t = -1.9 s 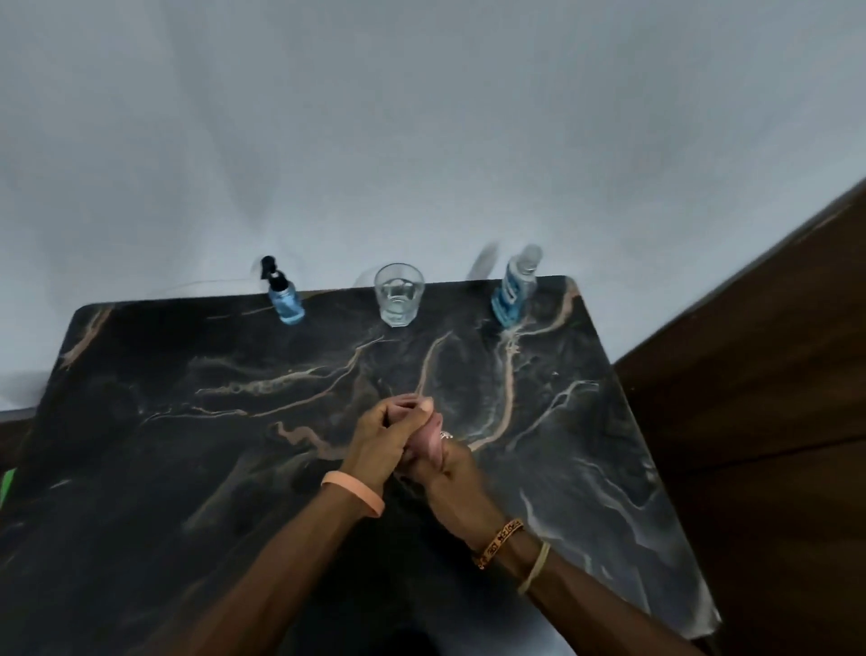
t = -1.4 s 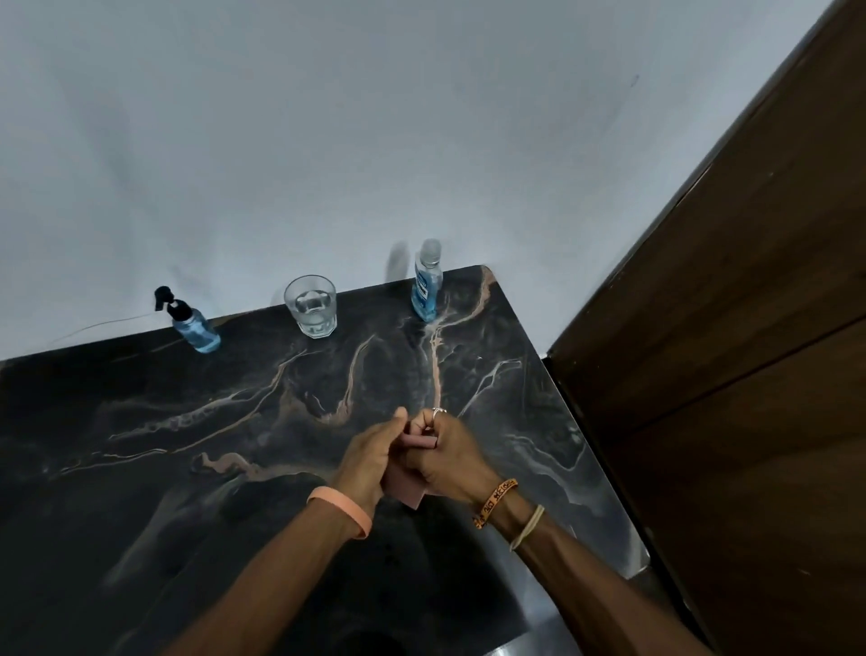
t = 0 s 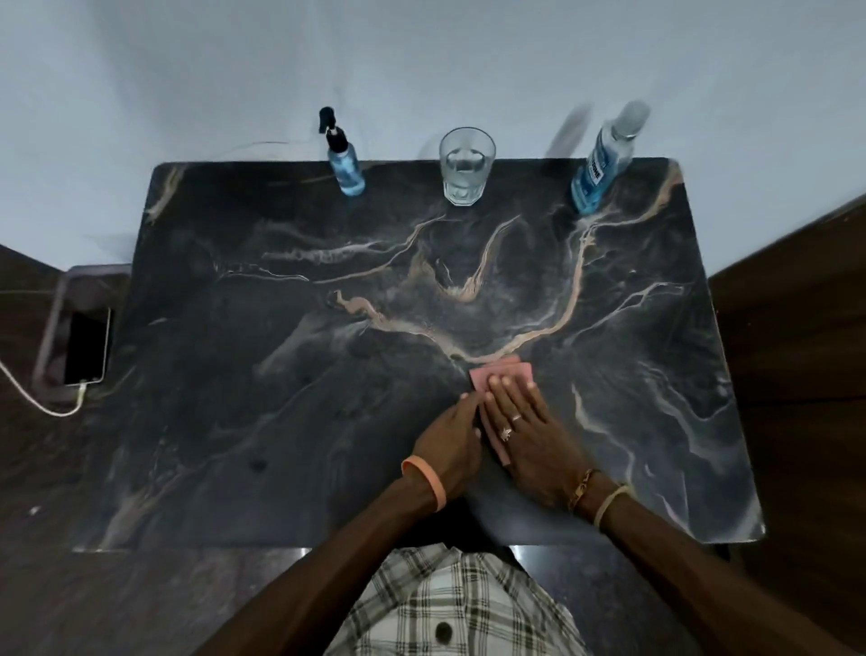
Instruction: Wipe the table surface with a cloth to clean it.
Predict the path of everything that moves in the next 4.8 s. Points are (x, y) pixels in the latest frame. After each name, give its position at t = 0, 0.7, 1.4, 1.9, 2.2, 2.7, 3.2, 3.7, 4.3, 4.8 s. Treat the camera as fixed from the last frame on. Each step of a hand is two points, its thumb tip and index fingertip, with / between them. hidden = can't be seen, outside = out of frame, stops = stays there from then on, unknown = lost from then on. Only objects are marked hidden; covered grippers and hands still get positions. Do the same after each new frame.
pink folded cloth: (502, 384) (623, 347) (502, 273) (372, 214) (310, 219) (194, 197) (167, 189) (265, 197) (187, 240) (242, 192)
left hand: (476, 427)/(480, 385) (481, 430)/(483, 390) (431, 383)/(425, 347) (328, 357)/(325, 333) (218, 342)/(214, 323) (186, 331)/(183, 311) (191, 332)/(186, 314) (194, 329)/(186, 308) (139, 339)/(130, 325) (157, 352)/(159, 342)
right hand: (501, 446)/(493, 398) (632, 389)/(618, 350) (475, 313)/(479, 272) (361, 251)/(356, 220) (301, 260)/(300, 228) (185, 238)/(180, 210) (172, 231)/(159, 204) (244, 226)/(254, 198) (191, 271)/(177, 242) (237, 232)/(237, 214)

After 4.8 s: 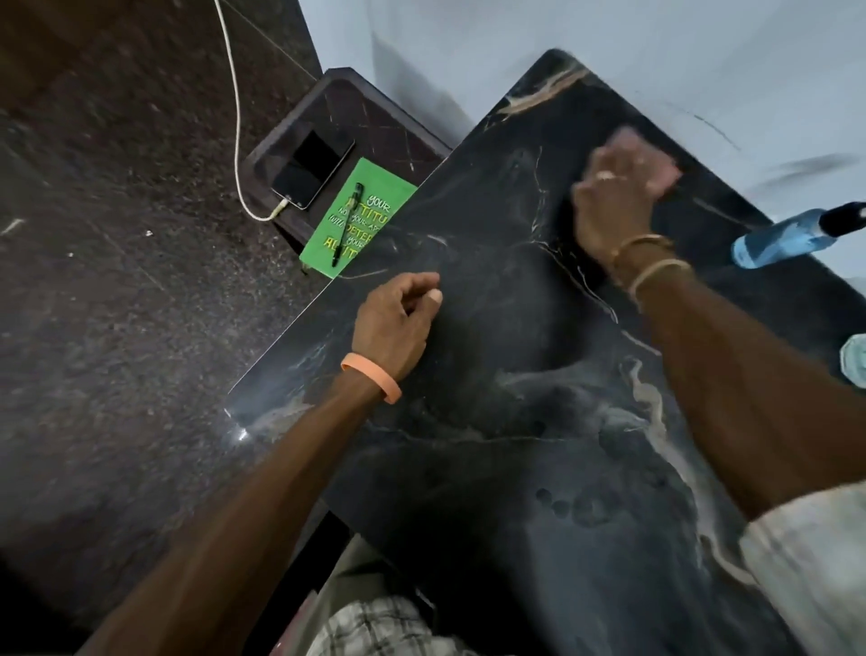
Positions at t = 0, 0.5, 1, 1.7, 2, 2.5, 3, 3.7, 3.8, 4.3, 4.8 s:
pink folded cloth: (639, 166) (554, 320) (426, 427) (732, 474) (736, 486) (678, 501) (457, 380) (589, 299) (545, 338) (734, 603) (683, 589)
left hand: (433, 290)/(437, 274) (472, 385)/(471, 355) (379, 422)/(383, 403) (537, 499)/(537, 465) (551, 506)/(550, 469) (541, 472)/(544, 442) (455, 338)/(458, 308) (516, 324)/(522, 292) (533, 341)/(541, 311) (701, 531)/(708, 495) (643, 596)/(651, 565)
right hand: (589, 205)/(597, 179) (509, 374)/(517, 322) (422, 497)/(403, 442) (698, 519)/(706, 475) (677, 506)/(715, 468) (632, 543)/(642, 496) (434, 459)/(419, 414) (528, 342)/(552, 297) (501, 410)/(499, 363) outside/(703, 599) outside/(662, 600)

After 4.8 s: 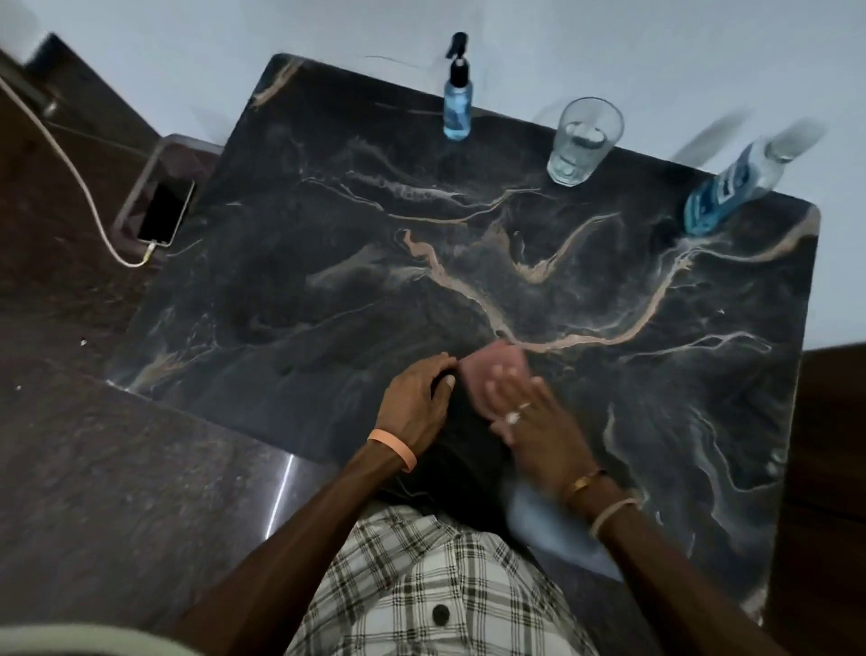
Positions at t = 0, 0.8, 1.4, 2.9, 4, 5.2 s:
pink folded cloth: (495, 375) (342, 379) (377, 276) (669, 433) (499, 352) (520, 267)
left hand: (445, 378)/(452, 359) (287, 361)/(295, 351) (292, 322)/(298, 310) (519, 444)/(525, 402) (475, 340)/(474, 316) (420, 272)/(422, 255)
right hand: (498, 426)/(491, 393) (327, 451)/(326, 401) (357, 328)/(365, 287) (638, 469)/(646, 425) (449, 406)/(458, 370) (461, 284)/(469, 272)

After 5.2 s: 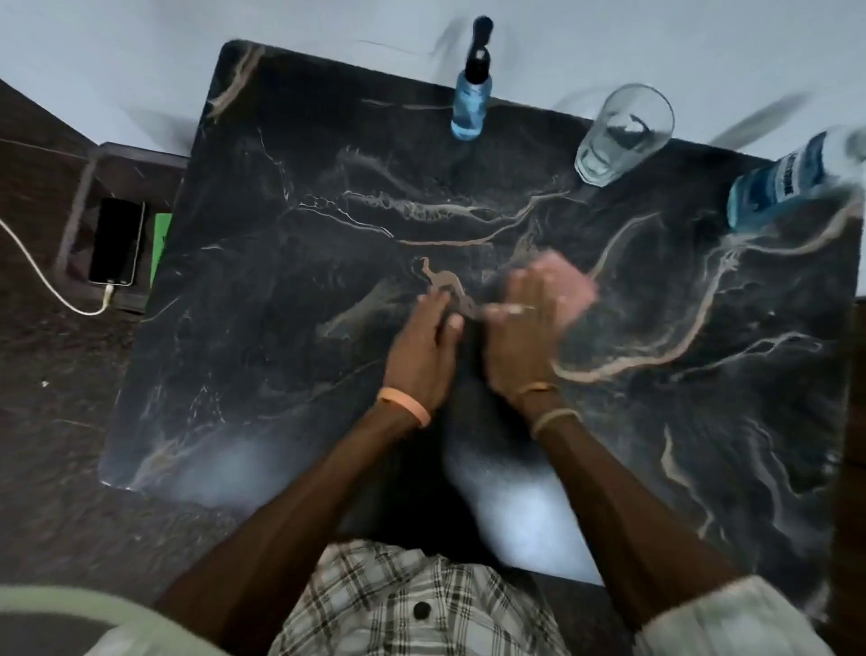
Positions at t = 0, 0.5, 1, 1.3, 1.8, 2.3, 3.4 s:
pink folded cloth: (558, 289) (713, 347) (448, 381) (640, 397) (519, 300) (705, 516) (819, 530)
left hand: (452, 316)/(448, 290) (548, 401)/(545, 372) (422, 390)/(419, 365) (530, 442)/(530, 415) (466, 367)/(461, 332) (663, 530)/(673, 505) (795, 501)/(813, 464)
right hand: (493, 315)/(497, 296) (655, 374)/(674, 337) (431, 459)/(414, 418) (598, 442)/(605, 398) (483, 350)/(479, 304) (674, 557)/(652, 521) (830, 570)/(845, 572)

